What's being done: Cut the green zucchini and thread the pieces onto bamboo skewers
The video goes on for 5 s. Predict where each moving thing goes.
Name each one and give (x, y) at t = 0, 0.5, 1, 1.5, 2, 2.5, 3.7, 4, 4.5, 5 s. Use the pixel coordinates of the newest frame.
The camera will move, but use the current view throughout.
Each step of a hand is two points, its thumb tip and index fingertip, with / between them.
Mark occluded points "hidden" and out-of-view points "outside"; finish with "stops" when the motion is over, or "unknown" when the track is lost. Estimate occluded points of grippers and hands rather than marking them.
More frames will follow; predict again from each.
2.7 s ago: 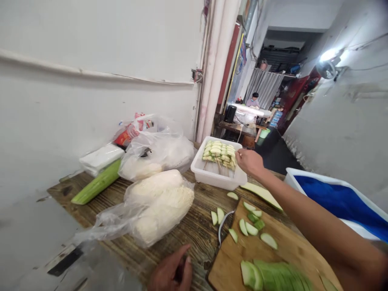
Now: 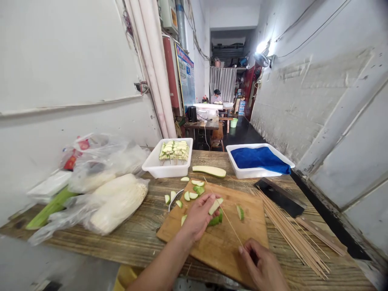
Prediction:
bamboo skewer: (233, 229) (235, 225) (227, 235) (227, 236) (230, 239) (231, 238) (231, 236) (231, 237) (245, 239) (247, 238)
half-moon zucchini slice: (215, 205) (215, 202) (213, 205) (215, 207) (218, 210) (222, 210) (230, 222) (229, 218) (246, 235) (247, 235)
left hand: (217, 195)/(220, 197) (216, 199)/(216, 194) (212, 197)/(214, 198) (215, 200)/(217, 201) (220, 204)/(221, 205) (222, 203)/(224, 204) (232, 212)/(232, 219) (230, 208)/(230, 213) (240, 222)/(239, 215) (223, 224)/(226, 205)
right hand: (239, 247)/(246, 262) (241, 249)/(235, 231) (238, 263)/(230, 245) (238, 262)/(230, 246) (237, 258)/(229, 247) (237, 254)/(229, 242) (232, 240)/(223, 242) (235, 248)/(227, 249) (248, 249)/(240, 252) (251, 248)/(244, 253)

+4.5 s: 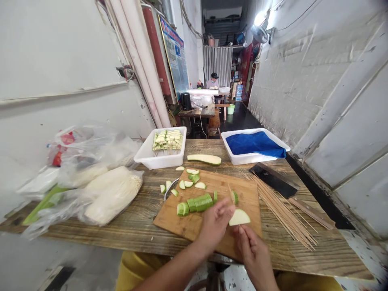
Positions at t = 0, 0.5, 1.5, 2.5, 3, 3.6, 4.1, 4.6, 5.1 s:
bamboo skewer: (238, 221) (240, 220) (223, 226) (228, 227) (228, 228) (231, 228) (249, 214) (245, 216) (225, 225)
half-moon zucchini slice: (239, 217) (241, 218) (227, 231) (231, 230) (229, 230) (230, 222) (249, 211) (246, 215) (228, 231)
half-moon zucchini slice: (215, 197) (216, 199) (209, 188) (217, 195) (218, 195) (225, 203) (246, 198) (242, 202) (220, 216)
half-moon zucchini slice: hidden hidden hidden hidden hidden hidden (210, 198) (214, 194) (206, 190)
left hand: (232, 207)/(232, 200) (217, 209)/(220, 191) (206, 185)/(209, 183) (214, 191)/(216, 190) (215, 187)/(218, 190) (227, 197)/(229, 202) (215, 205)/(211, 187) (216, 202)/(218, 184) (207, 188)/(207, 183)
right hand: (240, 231)/(233, 233) (243, 229)/(237, 233) (231, 244)/(224, 247) (235, 241)/(228, 247) (234, 244)/(226, 248) (233, 234)/(227, 239) (251, 223)/(244, 224) (248, 226)/(241, 227) (233, 242)/(226, 247)

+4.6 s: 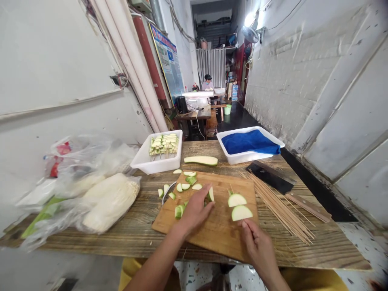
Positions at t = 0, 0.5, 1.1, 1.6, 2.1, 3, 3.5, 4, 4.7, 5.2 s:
bamboo skewer: (241, 214) (221, 225) (222, 225) (224, 226) (226, 227) (229, 229) (229, 227) (229, 224) (226, 220) (233, 225)
half-moon zucchini slice: (242, 213) (224, 230) (225, 230) (227, 231) (227, 228) (230, 231) (230, 230) (230, 224) (227, 214) (235, 225)
half-moon zucchini slice: (237, 200) (216, 216) (217, 215) (219, 216) (220, 215) (223, 216) (223, 214) (223, 211) (221, 200) (227, 202)
half-moon zucchini slice: (210, 194) (202, 191) (204, 191) (206, 193) (211, 196) (216, 198) (216, 199) (219, 199) (217, 189) (223, 191)
left hand: (213, 202)/(214, 184) (203, 189)/(203, 184) (203, 188)/(204, 186) (205, 188)/(207, 187) (210, 192)/(212, 191) (214, 193)/(216, 195) (217, 194)/(217, 196) (218, 195)/(220, 194) (227, 208)/(230, 211) (236, 217)/(237, 224)
right hand: (244, 224)/(238, 226) (229, 241)/(223, 247) (229, 242)/(224, 248) (231, 241)/(226, 250) (232, 239)/(225, 244) (235, 246)/(227, 247) (234, 245)/(227, 242) (233, 237)/(226, 238) (229, 237)/(224, 232) (235, 240)/(229, 236)

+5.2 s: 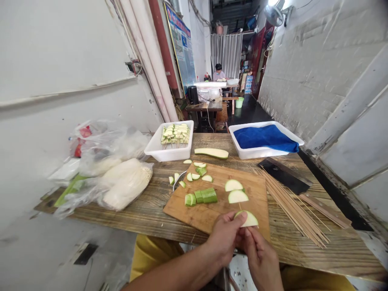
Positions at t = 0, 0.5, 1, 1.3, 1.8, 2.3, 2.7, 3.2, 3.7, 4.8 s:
bamboo skewer: (244, 219) (243, 224) (246, 232) (242, 240) (239, 237) (279, 236) (268, 237) (248, 231) (248, 232) (246, 208)
half-moon zucchini slice: (246, 219) (244, 230) (248, 238) (245, 245) (243, 249) (281, 241) (270, 242) (251, 239) (252, 239) (242, 197)
half-moon zucchini slice: (238, 196) (239, 206) (243, 215) (238, 227) (236, 230) (274, 223) (263, 224) (244, 222) (244, 222) (238, 188)
half-moon zucchini slice: (234, 185) (233, 192) (235, 197) (229, 205) (233, 215) (269, 208) (257, 209) (237, 209) (237, 209) (234, 181)
small zucchini slice: (242, 191) (242, 191) (242, 191) (242, 191) (242, 191) (246, 195) (239, 187) (227, 185) (225, 185) (211, 229)
left hand: (249, 212)/(249, 219) (240, 199)/(240, 201) (248, 206)/(252, 214) (233, 205)/(241, 209) (236, 206)/(241, 210) (245, 193)/(252, 190) (241, 190)/(244, 189) (225, 183)/(228, 182) (223, 182)/(225, 182) (207, 237)/(208, 225)
right hand: (245, 234)/(238, 229) (247, 249)/(239, 246) (250, 257)/(242, 250) (248, 263)/(240, 262) (249, 265)/(240, 269) (285, 259)/(275, 256) (274, 260)/(266, 260) (257, 256)/(250, 260) (257, 254)/(250, 260) unknown

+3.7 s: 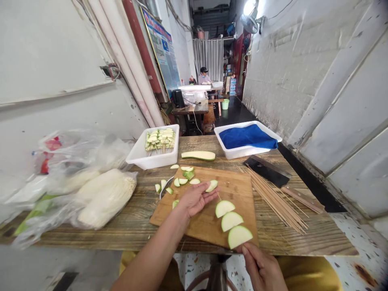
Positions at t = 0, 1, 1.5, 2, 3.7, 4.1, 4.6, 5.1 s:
bamboo skewer: (236, 230) (234, 207) stops
half-moon zucchini slice: (239, 236) (230, 197) stops
half-moon zucchini slice: (232, 221) (226, 188) stops
half-moon zucchini slice: (225, 209) (221, 181) stops
small zucchini slice: (212, 186) (196, 235) (218, 229) (219, 226) (221, 225) (220, 225) (217, 226) (202, 213)
cleaver with wooden handle: (273, 175) (273, 175) (273, 175) (271, 175) (255, 247) (268, 236) (265, 196) (266, 184)
left hand: (209, 184)/(212, 183) (195, 242)/(195, 229) (213, 234)/(217, 222) (211, 234)/(216, 227) (211, 230)/(220, 225) (212, 231)/(218, 225) (210, 227)/(218, 220) (205, 214)/(209, 203)

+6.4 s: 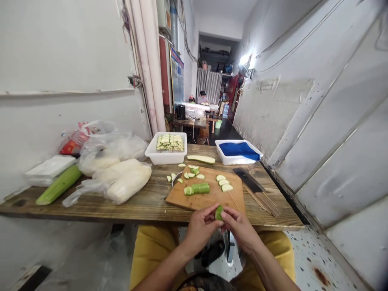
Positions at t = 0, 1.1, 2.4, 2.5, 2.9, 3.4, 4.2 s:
bamboo skewer: (230, 195) (230, 195) (230, 195) (230, 195) (228, 192) (222, 210) hidden
half-moon zucchini slice: (227, 188) (227, 188) (227, 188) (227, 188) (226, 187) (223, 211) hidden
half-moon zucchini slice: (224, 183) (224, 183) (224, 183) (224, 183) (223, 183) (216, 203) hidden
half-moon zucchini slice: (221, 178) (221, 178) (221, 178) (221, 178) (220, 178) (210, 195) hidden
small zucchini slice: (219, 213) (220, 217) (196, 219) (193, 215) (189, 209) (191, 189) (194, 183)
left hand: (223, 224)/(221, 204) (217, 215)/(222, 217) (199, 219)/(199, 210) (194, 214)/(195, 208) (188, 208)/(188, 205) (190, 187)/(191, 184) (193, 182)/(194, 180)
right hand: (222, 215)/(216, 210) (223, 222)/(219, 216) (218, 207)/(217, 211) (226, 201)/(228, 201) (229, 193)/(230, 193) (228, 218)/(221, 217) unknown

